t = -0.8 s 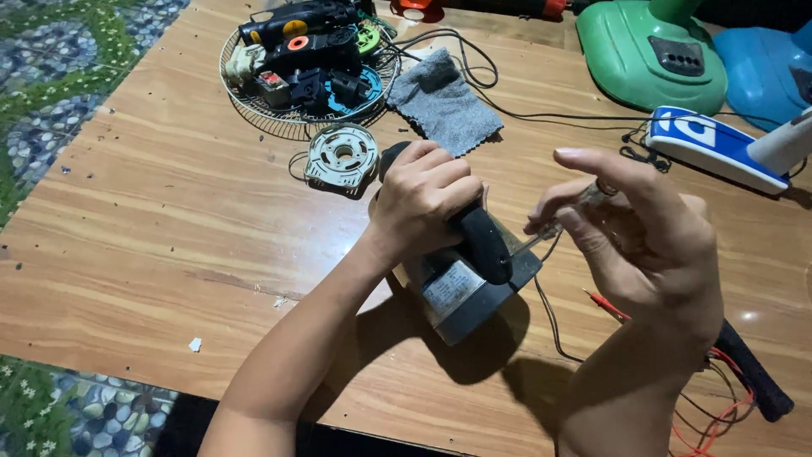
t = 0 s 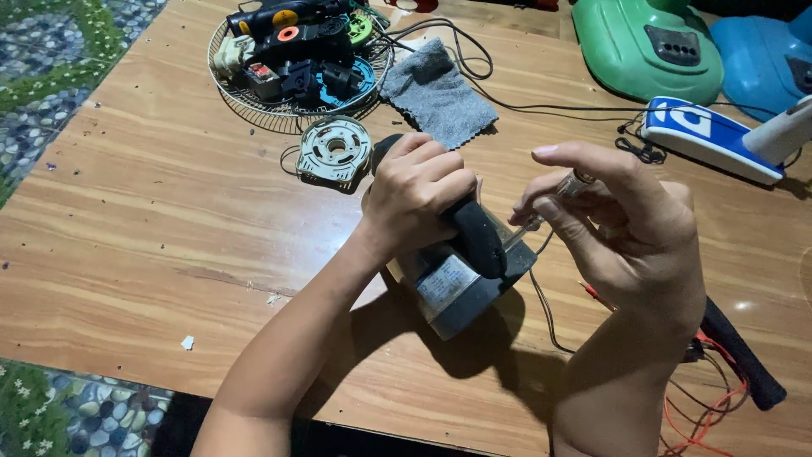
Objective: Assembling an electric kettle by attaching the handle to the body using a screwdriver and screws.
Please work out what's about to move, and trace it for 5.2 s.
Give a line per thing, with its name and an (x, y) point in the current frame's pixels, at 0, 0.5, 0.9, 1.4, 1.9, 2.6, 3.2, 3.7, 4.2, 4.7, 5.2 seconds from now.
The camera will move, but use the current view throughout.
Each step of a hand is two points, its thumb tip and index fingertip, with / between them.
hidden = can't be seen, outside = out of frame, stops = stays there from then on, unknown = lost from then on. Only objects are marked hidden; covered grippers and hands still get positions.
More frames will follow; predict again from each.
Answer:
right hand: (534, 213)/(549, 152) (528, 207)/(545, 152) (529, 218)/(536, 155) (529, 226)/(541, 163) (551, 225)/(537, 163) (537, 219)/(536, 157) (520, 219)/(539, 161) (518, 221)/(538, 171) (531, 222)/(522, 158) (523, 210)/(522, 142) (512, 206)/(528, 154)

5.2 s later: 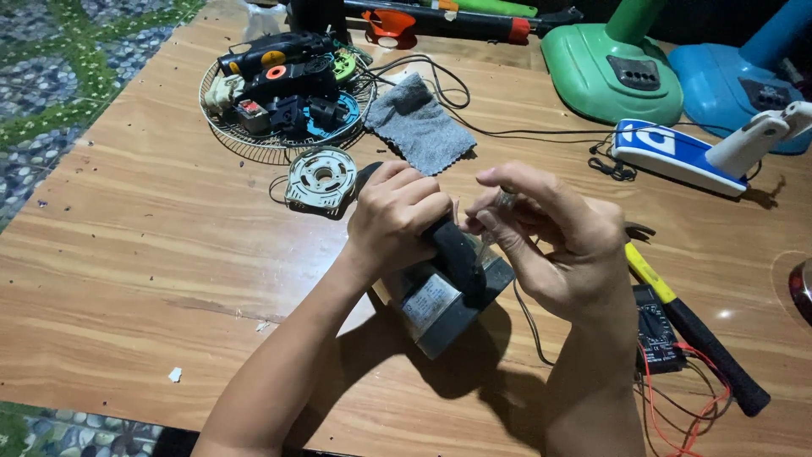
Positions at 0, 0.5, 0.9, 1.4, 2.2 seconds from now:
right hand: (479, 222)/(488, 174) (490, 220)/(502, 181) (497, 239)/(493, 186) (493, 228)/(491, 172) (514, 238)/(514, 181)

